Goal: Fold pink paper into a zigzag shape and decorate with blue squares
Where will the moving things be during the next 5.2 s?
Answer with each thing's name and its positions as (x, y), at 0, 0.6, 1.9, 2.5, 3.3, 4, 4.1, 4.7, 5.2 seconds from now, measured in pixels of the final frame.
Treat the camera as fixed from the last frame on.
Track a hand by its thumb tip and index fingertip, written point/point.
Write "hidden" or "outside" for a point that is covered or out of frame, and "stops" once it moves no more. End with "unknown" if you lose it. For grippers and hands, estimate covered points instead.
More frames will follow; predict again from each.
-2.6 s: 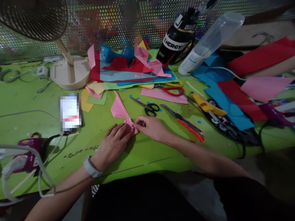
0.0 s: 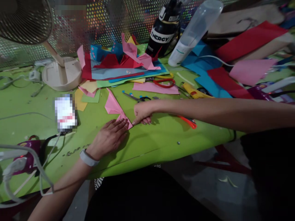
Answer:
folded pink paper piece: (117, 110) (117, 110) (117, 110) (118, 112) (102, 116) (116, 115) (119, 114) (118, 115) (119, 117)
left hand: (126, 135)/(130, 125) (126, 136)/(131, 125) (130, 140)/(131, 128) (126, 145)/(126, 134) (118, 153)/(120, 145) (118, 110)/(118, 114) (122, 109)/(120, 114) (115, 115)/(110, 115) (121, 130)/(118, 121)
right hand: (131, 126)/(144, 125) (128, 129)/(144, 126) (129, 131)/(145, 126) (129, 131)/(144, 126) (114, 110)/(114, 111) (134, 120)/(122, 117) (134, 126)/(121, 125) (128, 131)/(121, 133) (128, 134)/(124, 136)

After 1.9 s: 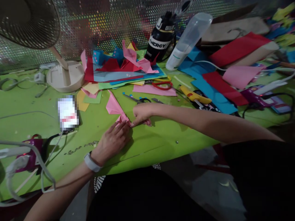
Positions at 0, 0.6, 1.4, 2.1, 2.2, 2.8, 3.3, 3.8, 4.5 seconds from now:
folded pink paper piece: (118, 110) (119, 112) (103, 116) (118, 114) (120, 113) (119, 115) (120, 117) (117, 113) (118, 112)
left hand: (130, 139)/(131, 128) (126, 143)/(127, 133) (119, 150)/(121, 143) (119, 109)/(120, 113) (123, 109)/(121, 113) (116, 115)/(111, 115) (121, 129)/(119, 120) (117, 125)/(119, 121) (115, 125)/(119, 122)
right hand: (130, 130)/(144, 126) (129, 130)/(144, 126) (115, 110)/(115, 111) (134, 119)/(124, 115) (134, 125)/(122, 124) (128, 130)/(122, 132) (128, 134)/(124, 135) (122, 129)/(124, 129) (123, 132)/(122, 131)

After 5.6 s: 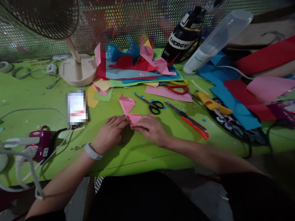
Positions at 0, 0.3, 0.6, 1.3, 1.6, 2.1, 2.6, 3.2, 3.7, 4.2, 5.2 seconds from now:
left hand: (123, 128)/(130, 123) (122, 128)/(129, 124) (122, 127)/(128, 121) (122, 127)/(129, 119) (123, 125)/(127, 113) (124, 127)/(127, 117) (124, 131)/(129, 118) (125, 130)/(128, 119) (124, 130)/(128, 117) (125, 130)/(128, 118) (126, 130)/(128, 120)
right hand: (132, 129)/(131, 128) (130, 126)/(130, 121) (131, 123)/(131, 123) (132, 121)/(131, 119) (131, 121)/(129, 118) (131, 121)/(129, 118) (131, 120)/(130, 119) (131, 120)/(130, 119) (130, 120)/(130, 119) (130, 121)/(130, 120) (133, 143)/(128, 125)

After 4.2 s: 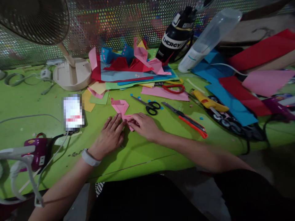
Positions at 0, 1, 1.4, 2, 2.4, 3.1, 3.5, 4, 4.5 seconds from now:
folded pink paper piece: (123, 112) (124, 114) (124, 114) (124, 113) (124, 113) (126, 115) (125, 115) (125, 116) (125, 119)
left hand: (123, 133)/(126, 120) (124, 133)/(126, 122) (124, 133)/(126, 122) (127, 135)/(130, 122) (131, 140)/(134, 126) (135, 144)/(134, 128) (140, 149)/(136, 127) (141, 151)/(135, 128) (135, 140)/(124, 128)
right hand: (128, 123)/(128, 122) (132, 146)/(126, 128) (132, 146)/(127, 129) (134, 149)/(128, 128) (137, 150)/(132, 127) (141, 145)/(138, 126) (143, 128)/(145, 127) (138, 129)/(145, 130) (123, 108)/(123, 99)

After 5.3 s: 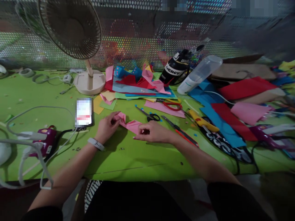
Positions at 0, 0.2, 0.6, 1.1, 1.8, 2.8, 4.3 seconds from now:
folded pink paper piece: (128, 124) (128, 127) (127, 122) (123, 121) (126, 123) (128, 122) (136, 131)
left hand: (120, 120)/(119, 112) (115, 117)/(115, 116) (107, 111)/(114, 107) (110, 114)/(107, 105) (113, 115)/(113, 110) (121, 127)/(118, 126) (127, 132)/(124, 132)
right hand: (134, 138)/(144, 139) (143, 129)/(148, 132) (151, 104)/(154, 111) (143, 115)/(140, 117) (144, 110)/(146, 113) (178, 105)/(179, 103) (180, 107)/(179, 108)

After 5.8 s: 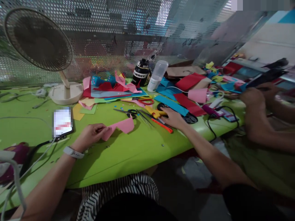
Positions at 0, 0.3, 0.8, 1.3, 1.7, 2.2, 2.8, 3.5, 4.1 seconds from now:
yellow hot glue gun: (156, 113) (155, 108) (165, 116) (165, 116) (165, 116) (160, 114) (144, 119) (93, 138) (84, 142)
translucent glue stick: (146, 120) (146, 120) (146, 120) (147, 122) (148, 123) (143, 127) stops
left hand: (110, 129)/(108, 133) (109, 129)/(107, 133) (108, 128)/(107, 132) (109, 131)/(108, 130) (110, 137)/(108, 124) (108, 132)/(107, 127) (101, 138)/(100, 128) (108, 140)/(104, 134) (107, 138)/(106, 135)
right hand: (160, 117)/(160, 109) (161, 112)/(159, 107) (171, 115)/(168, 110) (144, 119)/(147, 121) (145, 119)/(145, 119) (168, 117)/(166, 113) unknown

